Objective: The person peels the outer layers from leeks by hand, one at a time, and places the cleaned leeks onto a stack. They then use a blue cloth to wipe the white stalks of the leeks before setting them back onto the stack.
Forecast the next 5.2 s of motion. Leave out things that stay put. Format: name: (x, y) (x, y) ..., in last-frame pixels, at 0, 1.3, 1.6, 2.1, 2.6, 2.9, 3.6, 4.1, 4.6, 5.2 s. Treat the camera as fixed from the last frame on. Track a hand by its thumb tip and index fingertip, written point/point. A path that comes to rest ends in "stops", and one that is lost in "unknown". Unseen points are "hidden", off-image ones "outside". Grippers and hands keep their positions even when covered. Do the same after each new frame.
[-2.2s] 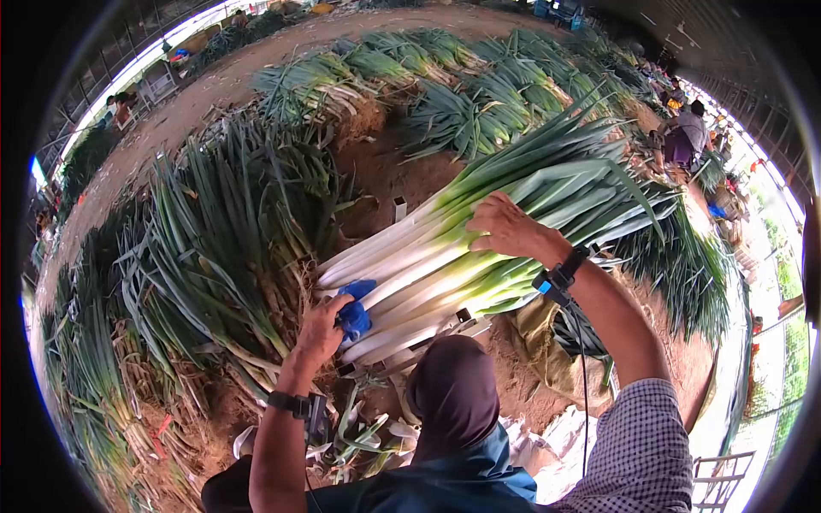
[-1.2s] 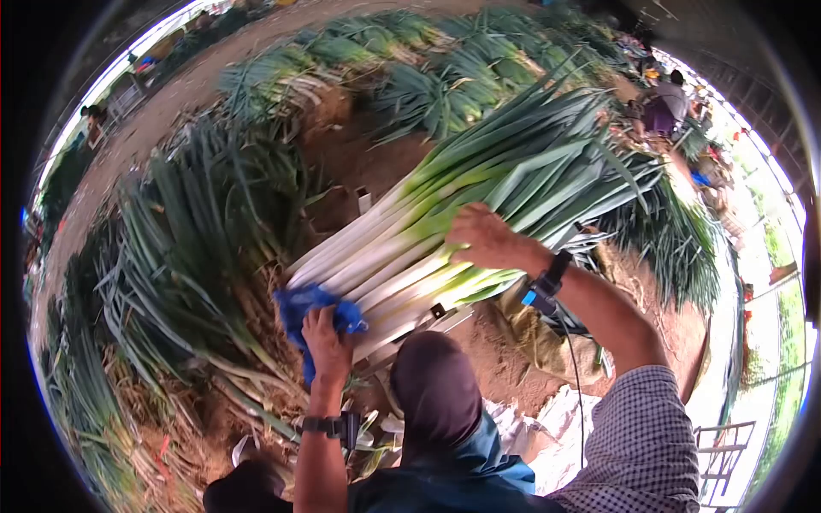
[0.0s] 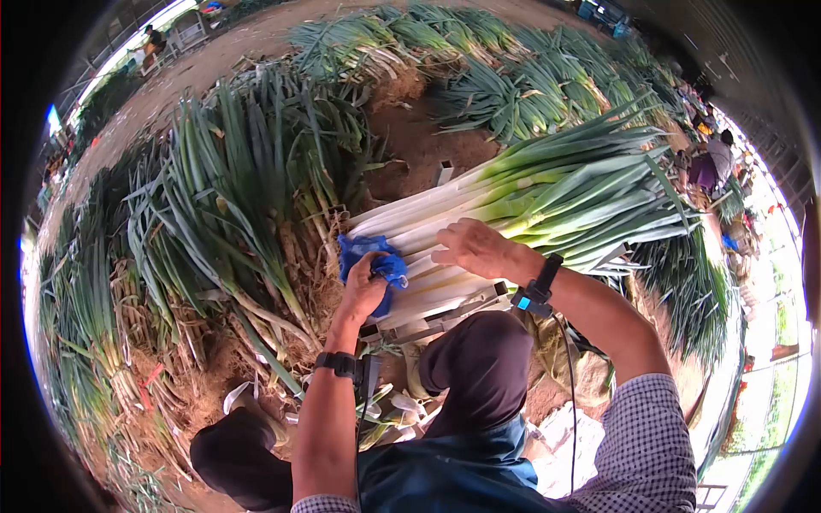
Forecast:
blue cloth: (371, 263) (324, 336) stops
left hand: (386, 275)/(391, 258) (361, 286)/(357, 273) (434, 264)/(433, 256) (428, 264)/(425, 263) (428, 256)/(422, 260) (428, 256)/(423, 260) (428, 254)/(424, 255) (424, 270)/(420, 273) (409, 265)/(402, 272) (361, 293)/(358, 283)
right hand: (448, 261)/(446, 254) (554, 198)/(560, 186) (565, 218)/(570, 213) (549, 213)/(558, 213) (557, 223)/(573, 206) (567, 218)/(585, 211) (555, 210)/(565, 198) (555, 217)/(566, 222) (557, 219)/(565, 223) (564, 207)/(572, 212)

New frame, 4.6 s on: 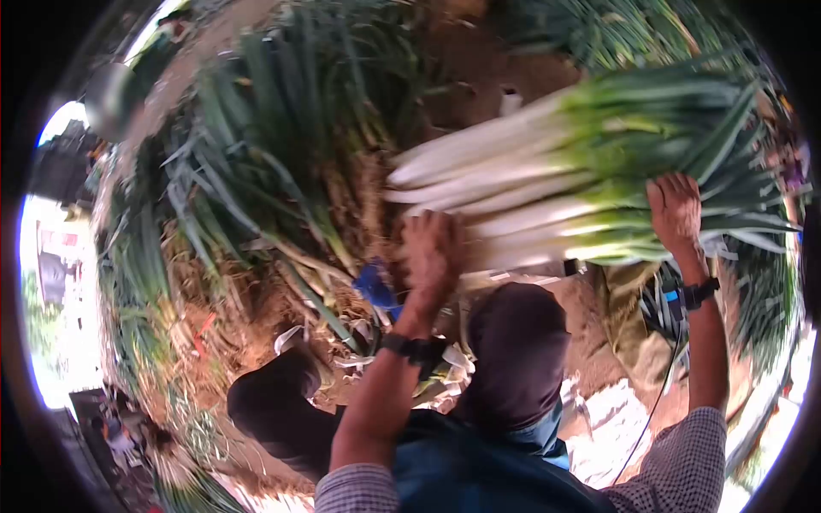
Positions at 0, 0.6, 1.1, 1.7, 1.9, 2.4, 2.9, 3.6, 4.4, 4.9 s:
blue cloth: (376, 287) (376, 287) (376, 287) (376, 287) (378, 286) (386, 307) (376, 312) stops
left hand: (459, 221)/(450, 229) (395, 258)/(391, 246) (401, 260)/(406, 252) (340, 317)/(339, 307) (359, 292)/(358, 279) (371, 327)/(375, 325) (381, 285)/(373, 262) (442, 274)/(417, 236) (349, 259)/(341, 261) (326, 264)/(320, 262)
right hand: (651, 182)/(660, 189) (662, 169)/(671, 178) (660, 175)/(664, 172) (148, 207)/(166, 170) (210, 130)/(231, 115) (282, 53)/(311, 46) (674, 225)/(682, 204) (627, 208)/(627, 198) (628, 201)/(628, 188) (626, 208)/(628, 194)

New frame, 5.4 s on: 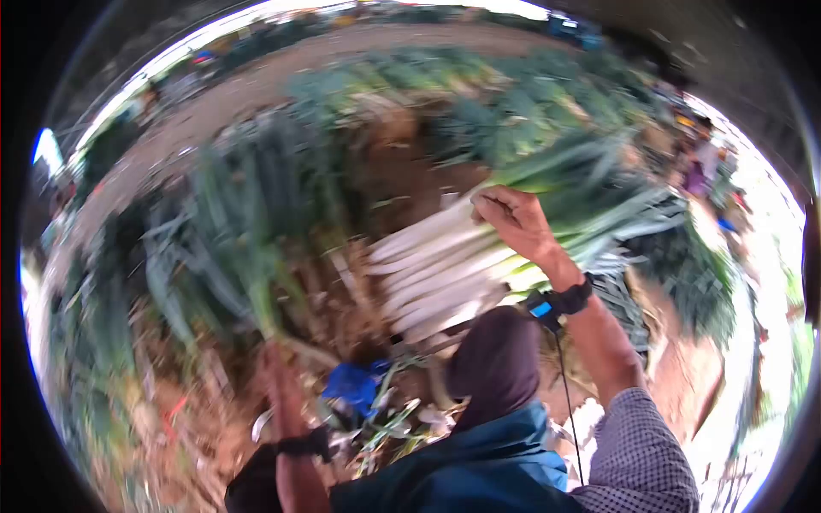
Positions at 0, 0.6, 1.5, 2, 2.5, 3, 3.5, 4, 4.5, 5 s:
long slender leek: (266, 314) (267, 351) (169, 392) (164, 409) (223, 394) (250, 378) (263, 336) (280, 339) (259, 306) (270, 309)
long outer leek leaf: hidden hidden (288, 281) (259, 296) (234, 455) stops
left hand: (272, 342)/(280, 341) (279, 372)/(286, 369) (183, 375)/(190, 373) (180, 412)/(184, 407) (236, 407)/(245, 398) (249, 387)/(267, 384) (279, 377)/(260, 369) (311, 368)/(305, 371) (280, 381)/(269, 378) (284, 385)/(286, 391)
right hand: (477, 210)/(473, 207) (273, 347)/(279, 348) (337, 163)/(331, 176) (246, 327)/(258, 322) (197, 380)/(201, 374) (233, 365)/(231, 358) (248, 314)/(244, 307) (260, 313)/(273, 311) (257, 292)/(252, 287) (269, 286)/(259, 292)

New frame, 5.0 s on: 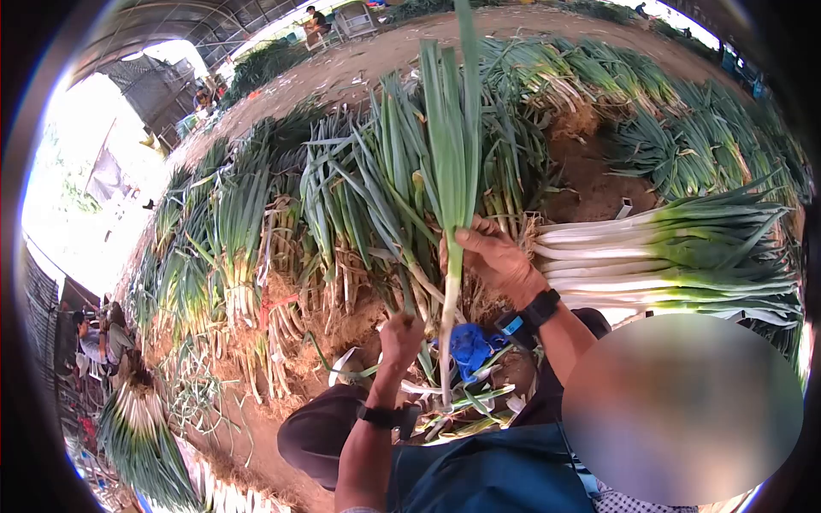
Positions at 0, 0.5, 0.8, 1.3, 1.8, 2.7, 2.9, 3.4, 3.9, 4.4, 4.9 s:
long slender leek: (455, 250) (464, 252) (458, 264) (460, 272) (479, 253) (468, 251) (467, 256) (463, 264) (468, 266) (504, 237) (514, 227)
left hand: (415, 322)/(413, 328) (452, 316)/(438, 304) (456, 291)/(448, 282) (440, 307)/(440, 298) (389, 371)/(393, 374) (454, 325)/(452, 319) (465, 328)/(464, 323) (466, 336)/(459, 336) (446, 335)/(439, 337) (387, 409)/(378, 408) (449, 337)/(446, 310)
right hand: (462, 229)/(448, 230) (461, 220)/(449, 221) (449, 242)/(444, 239) (444, 256)/(442, 258) (478, 217)/(460, 232) (475, 226)/(462, 221) (471, 225)/(459, 223) (462, 231)/(452, 230) (454, 239)/(456, 250) (507, 194)/(505, 208) (526, 187)/(520, 200)

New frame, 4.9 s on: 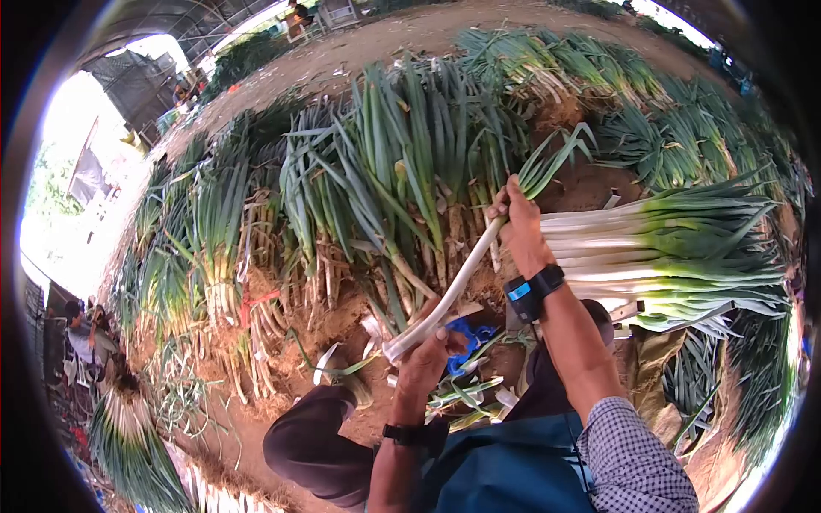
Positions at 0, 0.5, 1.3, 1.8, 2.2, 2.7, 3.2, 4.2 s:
long slender leek: (502, 217) (556, 187) (167, 390) outside outside hidden hidden hidden
left hand: (439, 331)/(434, 303) (406, 415)/(399, 402) (235, 378)/(237, 369) outside outside (221, 359)/(225, 343) (265, 323)/(272, 315) (266, 344)/(262, 335)
right hand: (515, 175)/(509, 189) (574, 143)/(569, 156) (375, 362)/(372, 356) (420, 330)/(425, 326) (415, 318)/(418, 314) (391, 193)/(399, 195) (423, 302)/(432, 289) (412, 287)/(423, 275)

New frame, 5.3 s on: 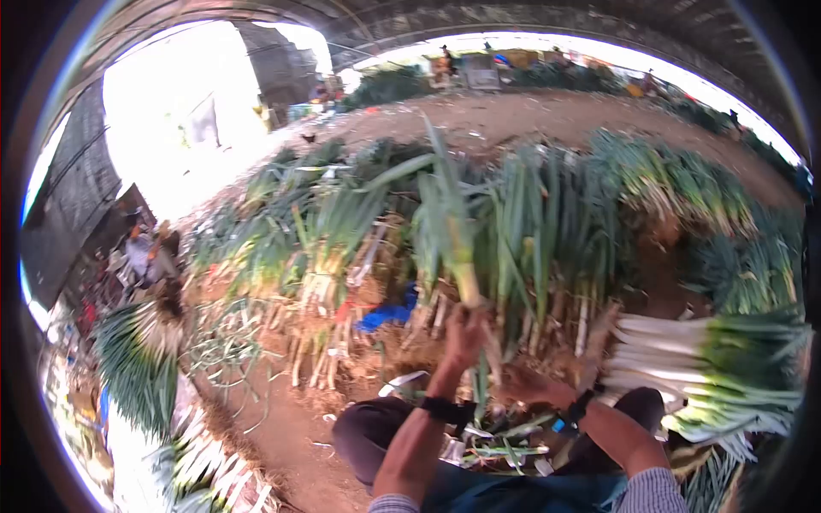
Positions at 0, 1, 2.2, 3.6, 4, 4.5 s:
leek with curved stalk: (466, 280) (546, 319) (569, 284) (552, 325) (584, 306) (578, 318)
left hand: (480, 307)/(482, 306) (503, 328)/(512, 338) (530, 359)/(528, 348) (498, 383)/(500, 382) (523, 382)/(525, 365) (563, 343)/(552, 331)
right hand: (495, 389)/(500, 374) (543, 317)/(545, 306) (567, 320)/(561, 319) (616, 272)/(614, 270) (588, 293)/(578, 299) (587, 294)/(579, 290)

